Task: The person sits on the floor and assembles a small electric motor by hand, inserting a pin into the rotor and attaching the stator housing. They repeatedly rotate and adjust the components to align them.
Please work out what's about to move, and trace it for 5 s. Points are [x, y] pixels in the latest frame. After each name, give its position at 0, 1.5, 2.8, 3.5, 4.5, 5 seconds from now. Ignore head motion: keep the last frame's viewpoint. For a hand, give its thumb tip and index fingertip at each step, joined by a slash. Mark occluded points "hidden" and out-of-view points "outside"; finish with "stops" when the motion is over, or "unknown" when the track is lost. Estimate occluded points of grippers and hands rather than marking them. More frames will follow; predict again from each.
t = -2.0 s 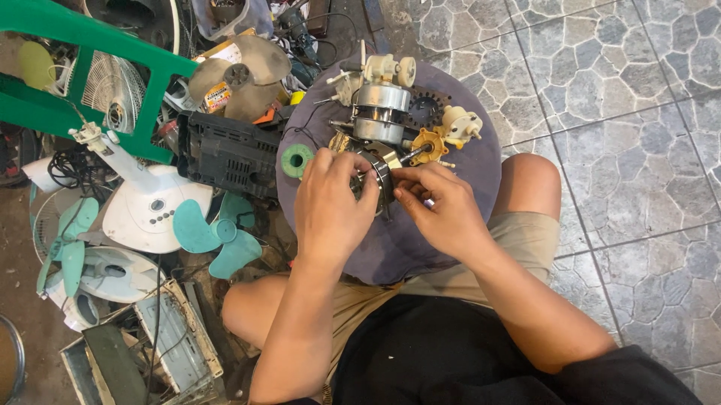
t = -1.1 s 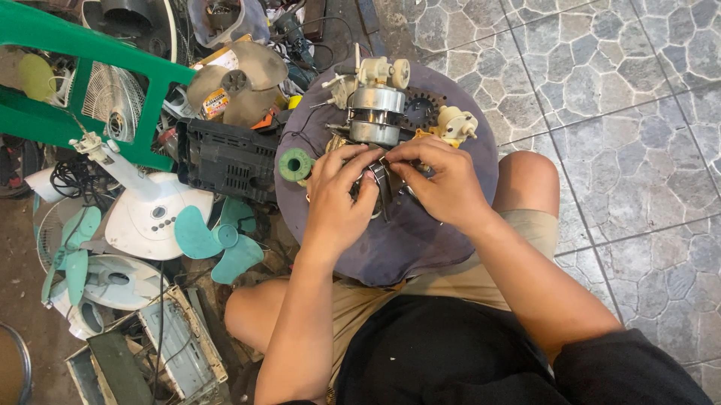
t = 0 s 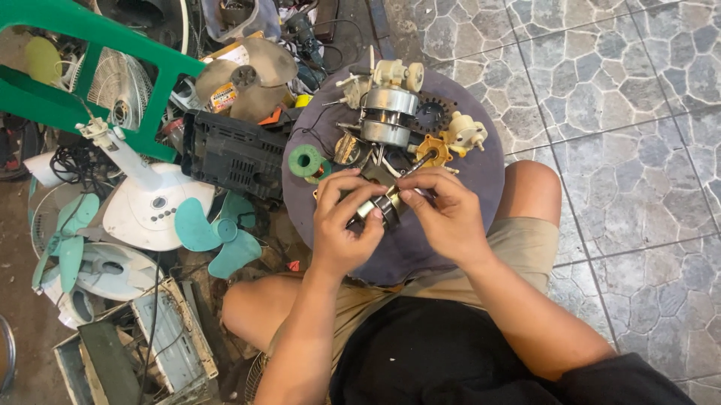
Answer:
right hand: [403, 190]/[401, 184] [411, 189]/[406, 186] [400, 190]/[393, 189] [396, 193]/[393, 191] [394, 193]/[395, 180] [400, 187]/[400, 167]

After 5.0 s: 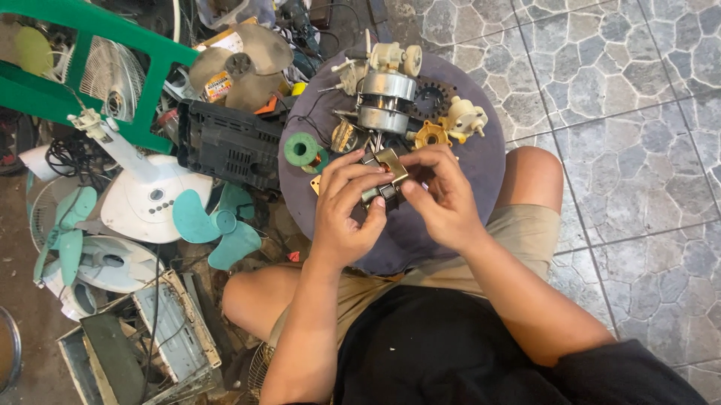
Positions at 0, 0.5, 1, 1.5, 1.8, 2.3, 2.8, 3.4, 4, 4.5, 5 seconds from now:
small brass-coloured electric motor: [383, 179] [381, 178] [381, 178] [380, 179] [379, 179] [380, 180] [378, 181] [375, 181] [376, 189] [375, 190] [376, 196]
left hand: [379, 196]/[391, 175] [381, 195]/[391, 173] [378, 195]/[383, 159] [380, 196]/[383, 159] [380, 197]/[384, 159] [381, 199]/[386, 160] [377, 198]/[380, 158] [374, 204]/[371, 204] [376, 212]/[366, 193] [379, 219]/[347, 167] [377, 233]/[345, 177]
right hand: [404, 178]/[403, 158] [399, 174]/[399, 156] [399, 181]/[402, 160] [403, 172]/[400, 154] [400, 171]/[398, 153] [403, 178]/[400, 160] [406, 170]/[396, 158] [398, 194]/[393, 187] [396, 218]/[384, 151] [395, 227]/[386, 160] [404, 229]/[391, 153]

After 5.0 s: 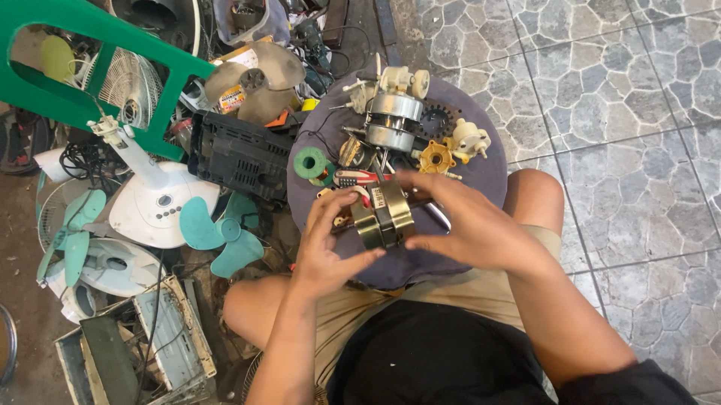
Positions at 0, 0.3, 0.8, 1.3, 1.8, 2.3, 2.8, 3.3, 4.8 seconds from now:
thin metal bolt: hidden hidden hidden hidden hidden hidden hidden [398, 180] [405, 227]
left hand: [382, 250]/[353, 195] [372, 231]/[365, 198] [371, 245]/[360, 209] [388, 248]/[371, 210] [387, 247]/[363, 203] [385, 245]/[362, 201] [385, 247]/[362, 202] [392, 251]/[352, 194] [384, 230]/[392, 211]
right hand: [409, 248]/[398, 174] [405, 232]/[392, 184] [394, 241]/[379, 204] [399, 259]/[383, 202] [401, 184]/[408, 187] [397, 177]/[404, 191] [401, 186]/[405, 191] [415, 197]/[408, 184] [407, 230]/[409, 226]

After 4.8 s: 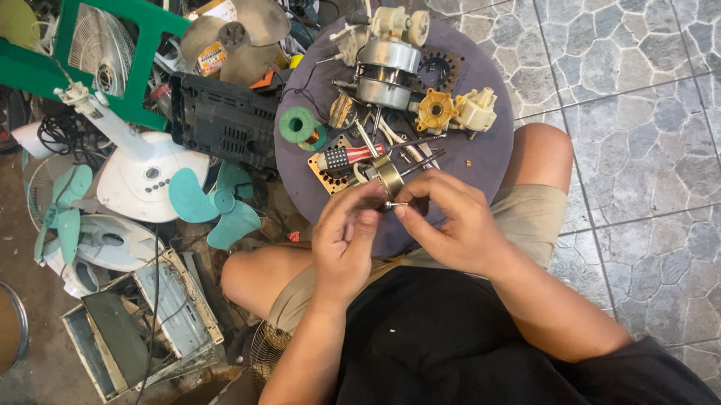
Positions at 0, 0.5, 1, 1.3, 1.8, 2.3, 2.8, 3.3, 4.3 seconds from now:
thin metal bolt: [397, 204] [400, 192] [394, 190] [390, 191] [384, 183] [385, 192] [410, 178] [398, 207] [394, 210]
left hand: [373, 208]/[381, 185] [395, 201]/[383, 176] [389, 189]/[391, 184] [374, 182]/[384, 207] [379, 183]/[379, 176] [370, 179]/[383, 210] [362, 193]/[370, 189] [380, 223]/[377, 214] [381, 219]/[379, 215]
right hand: [399, 206]/[401, 202] [404, 193]/[404, 191] [402, 189]/[403, 185] [394, 196]/[391, 197] [391, 183]/[391, 183] [393, 191]/[390, 194] [418, 180]/[418, 177] [413, 201]/[408, 199] [405, 207]/[404, 206]

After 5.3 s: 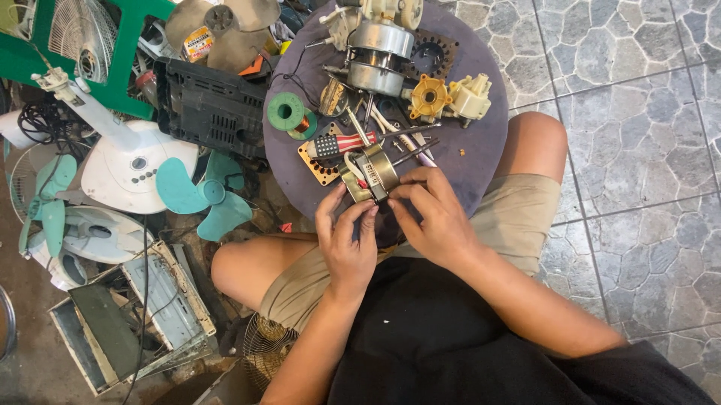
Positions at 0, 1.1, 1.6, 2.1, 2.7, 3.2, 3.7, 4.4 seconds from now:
small brass-coloured electric motor: [368, 174] [366, 172] [370, 178] [370, 175] [362, 173] [353, 164] [349, 141] [349, 142]
thin metal bolt: [385, 199] hidden [400, 151] [393, 158] [395, 159] [390, 170] [393, 162] [393, 159]
left hand: [371, 205]/[369, 202] [366, 202]/[367, 200] [389, 214]/[340, 205] [403, 198]/[349, 185] [372, 200]/[351, 196] [357, 188]/[344, 183] [364, 170]/[358, 170] [369, 173]/[363, 175]
right hand: [396, 198]/[396, 194] [380, 200]/[368, 195] [408, 154]/[409, 146] [393, 162]/[394, 154] [398, 165]/[400, 158] [394, 172]/[395, 164] [395, 163]/[397, 155] [396, 163]/[398, 152]

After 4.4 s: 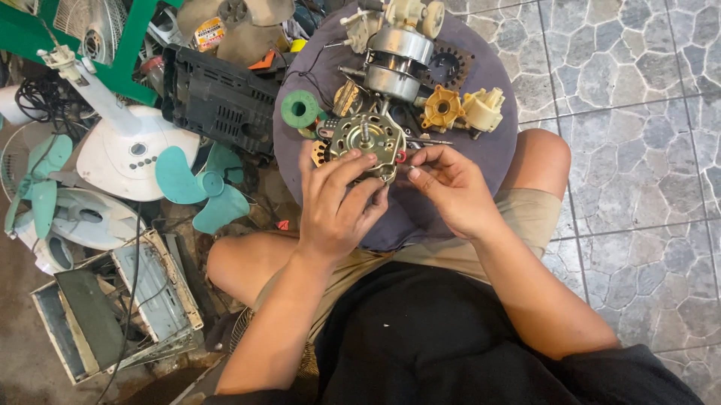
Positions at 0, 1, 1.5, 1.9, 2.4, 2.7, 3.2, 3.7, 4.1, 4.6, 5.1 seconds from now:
small brass-coloured electric motor: [366, 147] [372, 165] stops
thin metal bolt: [404, 166] [410, 171] [400, 181] stops
left hand: [382, 179]/[378, 181] [402, 190]/[395, 179] [392, 184]/[391, 174] [395, 181]/[392, 175] [398, 181]/[393, 175] [402, 181]/[394, 175] stops
right hand: [407, 171]/[410, 160] [415, 175]/[420, 164] [409, 183]/[404, 179] [406, 182]/[410, 177] [405, 188]/[413, 174] [408, 186]/[413, 173] [405, 188]/[412, 181] stops

